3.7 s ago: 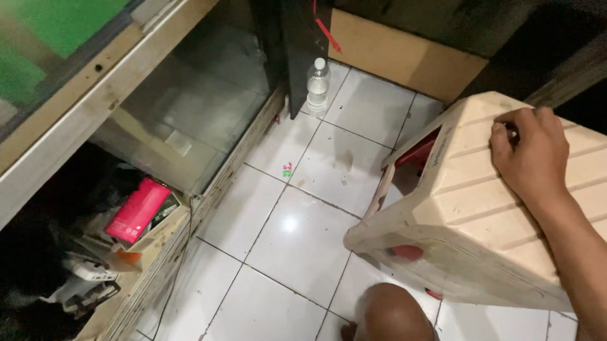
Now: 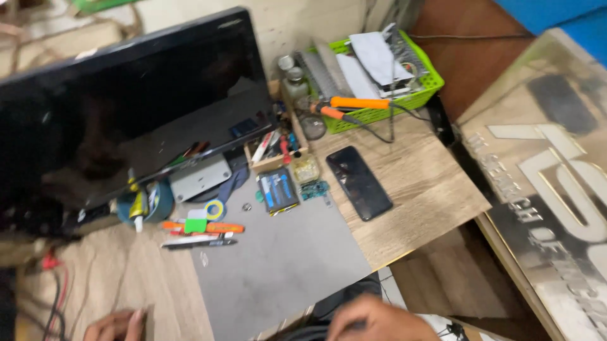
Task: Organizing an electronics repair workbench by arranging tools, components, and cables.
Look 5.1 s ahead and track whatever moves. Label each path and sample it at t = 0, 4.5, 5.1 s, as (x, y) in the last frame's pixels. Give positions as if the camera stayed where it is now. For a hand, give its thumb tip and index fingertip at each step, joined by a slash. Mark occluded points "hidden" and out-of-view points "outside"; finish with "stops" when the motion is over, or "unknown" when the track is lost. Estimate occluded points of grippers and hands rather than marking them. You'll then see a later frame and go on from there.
left hand: (142, 314)/(138, 324) (254, 255)/(240, 230) unknown
right hand: (334, 340)/outside (216, 304)/(206, 238) outside/(183, 322)

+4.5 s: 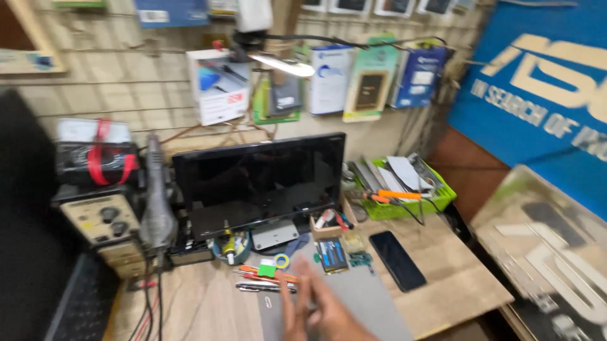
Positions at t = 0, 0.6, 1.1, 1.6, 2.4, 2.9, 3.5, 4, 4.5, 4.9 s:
black power plug with cable: (249, 40) (249, 40) (249, 40) (249, 40) (220, 34) (218, 31) (206, 26) (261, 25) (320, 90) (294, 102)
right hand: (302, 316)/(301, 262) (294, 340)/(273, 329) (305, 326)/(295, 294) (346, 282)/(337, 263) (286, 79)/(300, 31) (260, 45)/(272, 6) (260, 39)/(276, 14) (274, 55)/(295, 5) (431, 86)/(413, 67) (410, 76)/(403, 72)

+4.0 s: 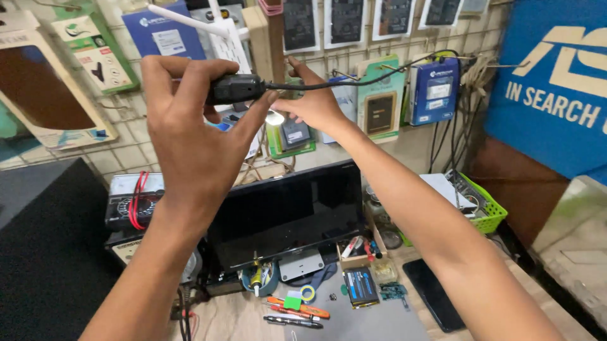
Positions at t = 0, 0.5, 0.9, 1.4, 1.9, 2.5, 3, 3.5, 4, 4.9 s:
black power plug with cable: (235, 89) (304, 131) (294, 140) (307, 150) (311, 154) (320, 157) stops
USB LED stick lamp with black adapter: (270, 116) (270, 116) (270, 116) (270, 116) (270, 116) (265, 114) (261, 114) stops
left hand: (266, 91)/(234, 66) (327, 129)/(282, 136) (318, 129)/(292, 140) (297, 135)/(292, 147) (256, 139)/(238, 136) (263, 116)/(250, 95) (258, 105)/(256, 93) (255, 106)/(251, 97) (252, 107)/(252, 98) (253, 109)/(251, 92)
right hand: (270, 101)/(287, 54) (423, 110)/(403, 93) (405, 100)/(399, 97) (365, 54)/(368, 51) (373, 74)/(366, 58) (282, 117)/(296, 71) (261, 103)/(272, 83) (256, 99)/(271, 94) (254, 112)/(266, 94) (257, 98)/(270, 92)

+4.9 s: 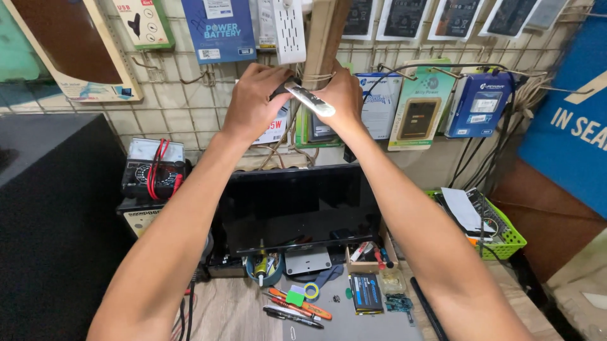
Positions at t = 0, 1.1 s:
USB LED stick lamp with black adapter: (308, 99) (331, 259)
left hand: (295, 91)/(297, 72) (310, 286)/(307, 263)
right hand: (299, 81)/(314, 75) (348, 161)/(361, 153)

